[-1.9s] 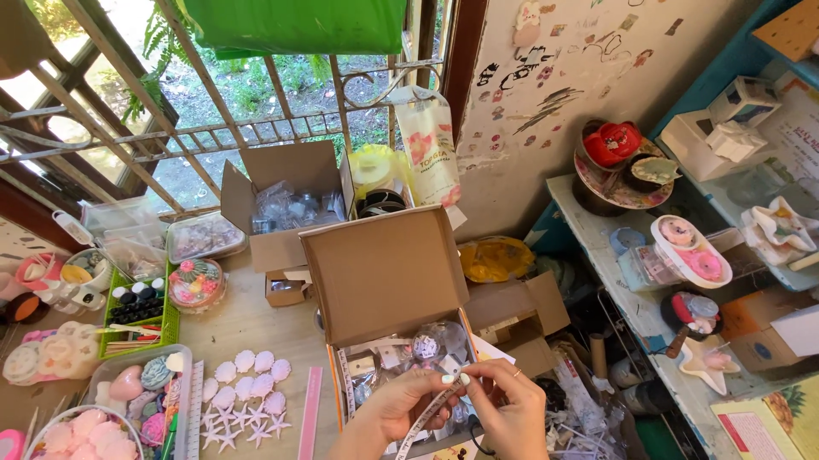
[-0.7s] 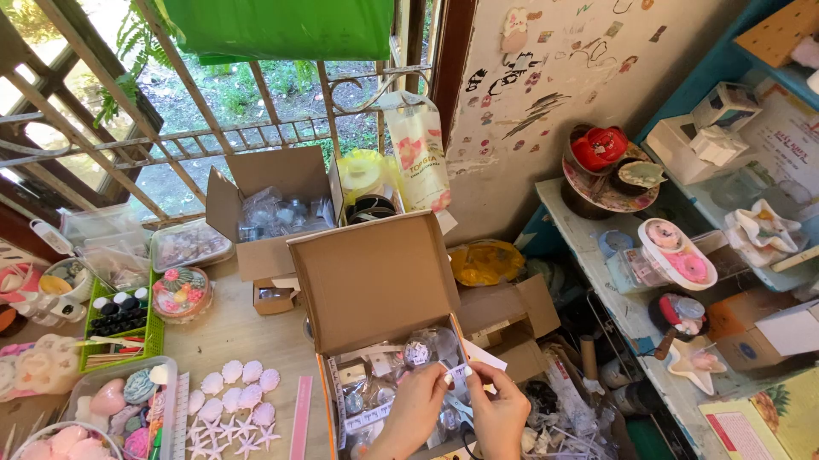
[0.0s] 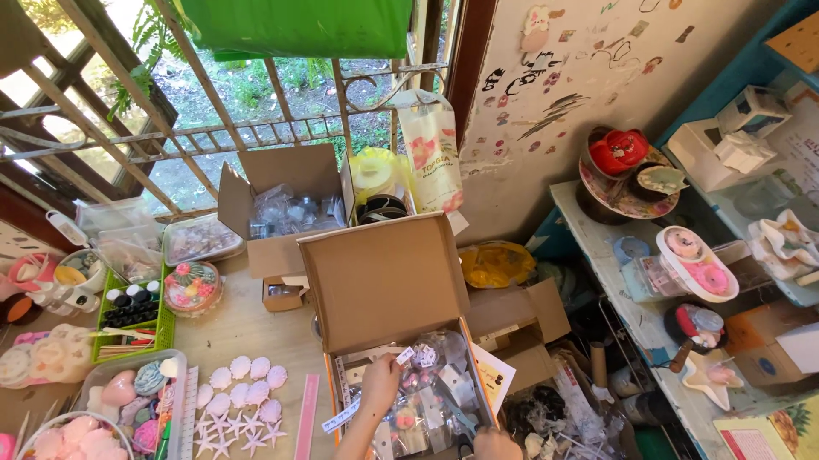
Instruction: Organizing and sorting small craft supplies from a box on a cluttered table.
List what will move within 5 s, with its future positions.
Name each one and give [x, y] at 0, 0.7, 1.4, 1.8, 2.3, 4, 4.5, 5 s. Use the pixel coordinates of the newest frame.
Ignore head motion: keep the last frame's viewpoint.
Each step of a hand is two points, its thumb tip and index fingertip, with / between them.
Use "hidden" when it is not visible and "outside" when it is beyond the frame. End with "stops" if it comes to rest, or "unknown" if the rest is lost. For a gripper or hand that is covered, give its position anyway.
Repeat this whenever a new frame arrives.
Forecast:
black-handled scissors: [466, 425] [440, 422] [443, 411] [442, 410] [444, 406] hidden [444, 410] [445, 407]
white printed label strip: [365, 394] [406, 366] [416, 361] [416, 362] [414, 360] [423, 358] stops
left hand: [396, 362]/[397, 367] [406, 368]/[409, 373] [413, 366]/[417, 372] [413, 368]/[416, 374] [410, 364]/[415, 371] [417, 359]/[418, 363] stops
right hand: [477, 444]/[484, 437] [445, 435]/[444, 448] [445, 424]/[449, 448] [445, 422]/[452, 447] [447, 418]/[452, 440] unknown

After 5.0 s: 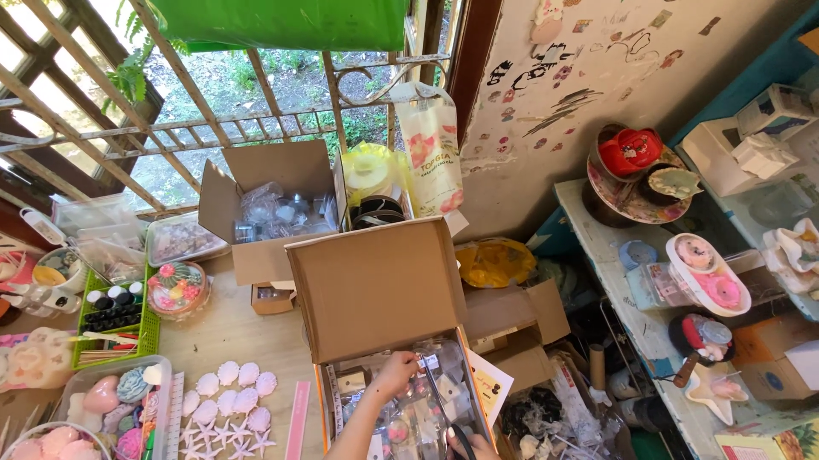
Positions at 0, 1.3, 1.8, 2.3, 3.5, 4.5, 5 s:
black-handled scissors: [447, 415] [468, 368] [477, 367] [448, 421] [435, 415] [473, 366] [481, 366]
white printed label strip: [425, 362] [429, 374] [432, 383] [430, 361] [417, 365] [439, 384] [442, 389]
left hand: [418, 365]/[421, 372] [429, 397]/[428, 365] [424, 390]/[427, 389] [419, 365]/[422, 369] [411, 371]/[413, 378] [433, 392]/[434, 359] [430, 395]/[434, 398]
right hand: [449, 431]/[449, 453] [444, 393]/[455, 386] [455, 389]/[463, 392] [453, 435]/[454, 453] [436, 427]/[443, 455] [448, 391]/[457, 388] [456, 387]/[467, 384]

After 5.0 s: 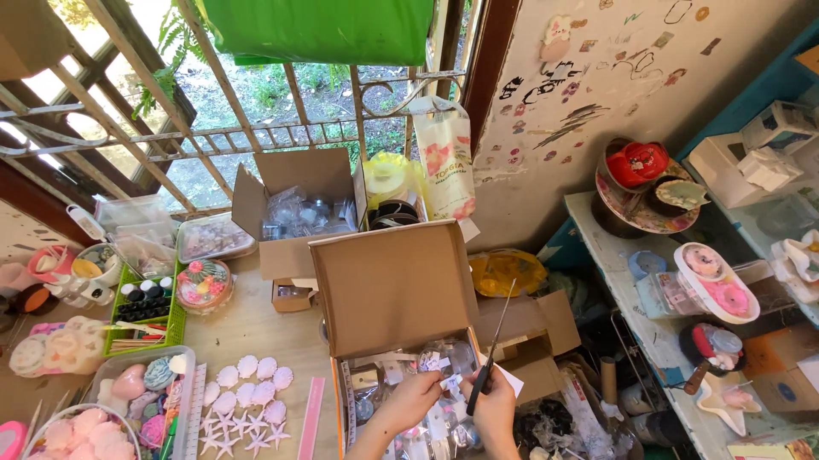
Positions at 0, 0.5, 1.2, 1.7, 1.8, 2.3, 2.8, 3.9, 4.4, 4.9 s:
black-handled scissors: [488, 362] [469, 426] [460, 424] [459, 423] [457, 422] [449, 415] [449, 410] [488, 357] [457, 427] [455, 419]
white printed label strip: [449, 382] [436, 359] [442, 363] [439, 364] [437, 366] [432, 366] [429, 368] [440, 383] [433, 361] [441, 356]
left hand: [438, 386]/[441, 390] [427, 361]/[426, 365] [430, 365]/[432, 372] [428, 369]/[430, 377] [427, 371]/[429, 378] [424, 375]/[426, 385] [422, 375]/[423, 382] [427, 389]/[431, 389] [426, 365]/[424, 365] [431, 361]/[429, 361]
right hand: [463, 381]/[474, 378] [467, 436]/[471, 455] [461, 442]/outside [458, 445]/outside [457, 443]/outside [449, 430]/[459, 455] [453, 423]/[461, 446] [460, 382]/[472, 377] [464, 441]/[466, 456] [459, 443]/outside

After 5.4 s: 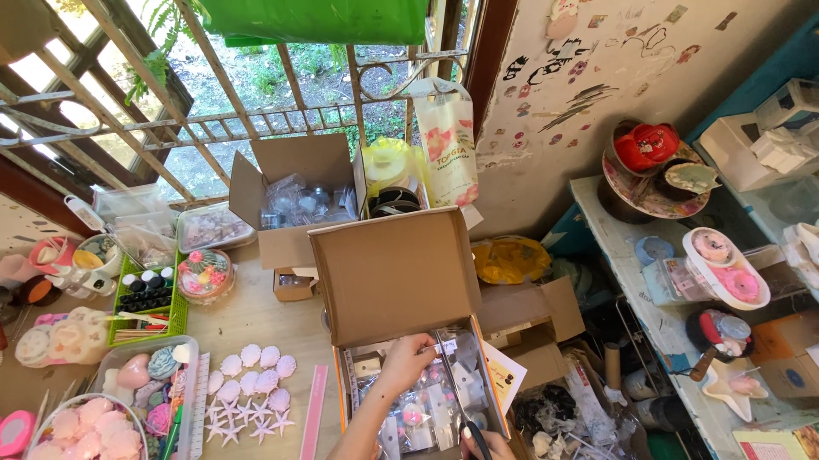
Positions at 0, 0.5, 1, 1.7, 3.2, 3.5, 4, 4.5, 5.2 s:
black-handled scissors: [461, 409] [459, 410] [454, 402] [456, 400] [495, 352] [496, 351] [468, 404] [461, 404] [455, 401]
white printed label strip: [443, 348] [441, 351] [436, 350] [432, 353] [451, 376] [452, 372] [438, 343] [442, 347] [438, 354]
left hand: [434, 353]/[433, 352] [432, 355]/[432, 357] [430, 358]/[430, 364] [422, 356]/[424, 361] [440, 381]/[444, 373] [440, 375]/[441, 382] [428, 348]/[431, 353] [433, 352]/[435, 358] [427, 358]/[427, 364]
right hand: [464, 430]/[468, 454] [460, 428]/[465, 454] [458, 411]/[462, 431] [462, 407]/[464, 434] [464, 377]/[478, 373] [466, 371]/[480, 369] [473, 419]/[475, 438] [467, 423]/[473, 448] [459, 413]/[465, 441]

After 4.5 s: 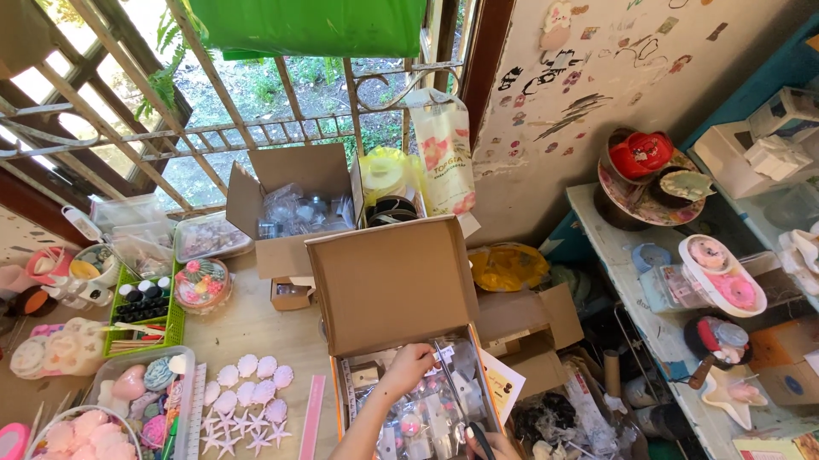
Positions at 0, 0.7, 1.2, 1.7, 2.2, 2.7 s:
black-handled scissors: [461, 411] [455, 408] [454, 405] [483, 386] [482, 344] [490, 346]
white printed label strip: [442, 354] [437, 361] [437, 364] [426, 364] [445, 365] [451, 366]
left hand: [432, 360]/[434, 366] [427, 365]/[426, 372] [426, 367]/[425, 374] [420, 371]/[424, 357] [435, 373]/[443, 355] [438, 372]/[443, 377]
right hand: [467, 431]/[473, 456] [459, 421]/[465, 449] [459, 417]/[466, 441] [470, 413]/[472, 404] [461, 372]/[468, 365] [466, 368]/[474, 365]

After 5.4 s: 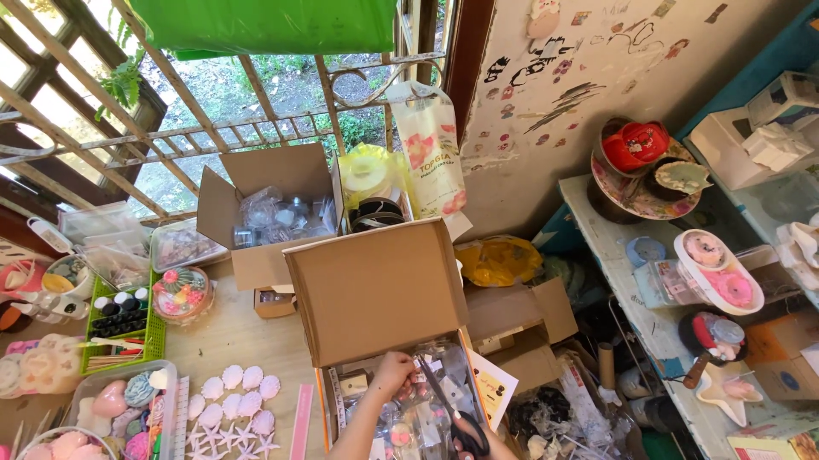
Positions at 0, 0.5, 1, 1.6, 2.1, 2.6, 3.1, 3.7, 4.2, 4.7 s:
black-handled scissors: [449, 408] [459, 420] [466, 429] [458, 438] hidden hidden hidden hidden hidden hidden
left hand: [417, 367]/[416, 375] [413, 364]/[413, 357] [389, 374]/[388, 379] [410, 373]/[414, 373] [407, 385]/[403, 361] [410, 383]/[408, 358] [411, 373]/[407, 362] [416, 366]/[408, 358] [416, 367]/[412, 361] [416, 373]/[413, 361]

